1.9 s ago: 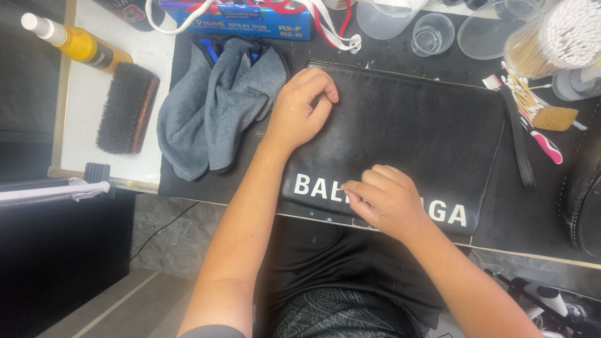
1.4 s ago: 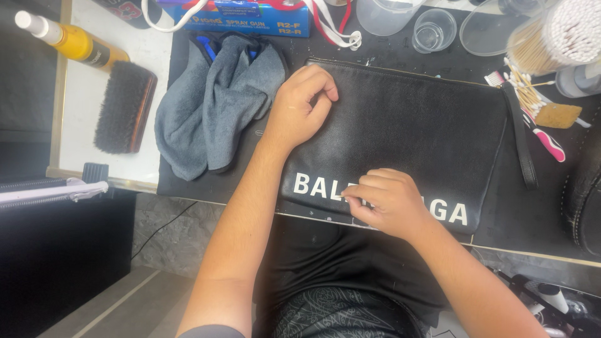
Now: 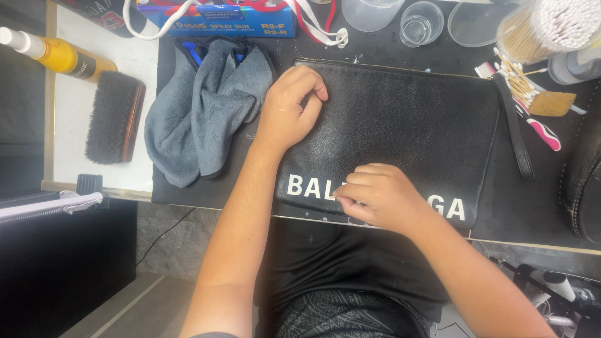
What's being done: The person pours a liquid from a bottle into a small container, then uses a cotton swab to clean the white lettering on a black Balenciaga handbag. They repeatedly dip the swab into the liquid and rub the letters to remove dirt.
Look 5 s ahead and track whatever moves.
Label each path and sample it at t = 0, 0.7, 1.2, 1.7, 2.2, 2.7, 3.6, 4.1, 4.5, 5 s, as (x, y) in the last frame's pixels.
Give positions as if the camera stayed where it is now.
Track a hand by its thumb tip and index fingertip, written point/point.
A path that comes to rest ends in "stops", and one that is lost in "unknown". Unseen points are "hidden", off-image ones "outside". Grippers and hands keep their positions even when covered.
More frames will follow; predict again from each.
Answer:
wooden cotton swab: (339, 195) (335, 198) (338, 190) (338, 195) (340, 187) (339, 190) (451, 163) (456, 107) outside (547, 94)
left hand: (315, 96)/(318, 95) (314, 96)/(316, 95) (312, 95)/(315, 94) (312, 97)/(315, 96) (313, 97)/(315, 96) (313, 97)/(315, 96) (332, 122)/(336, 102) (359, 160)/(350, 118) stops
right hand: (343, 199)/(342, 197) (339, 200)/(340, 198) (338, 192)/(338, 192) (339, 196)/(338, 194) (340, 194)/(339, 191) (340, 193)/(338, 190) (448, 166)/(446, 159) (453, 109)/(458, 108) outside (541, 101)/(549, 87)

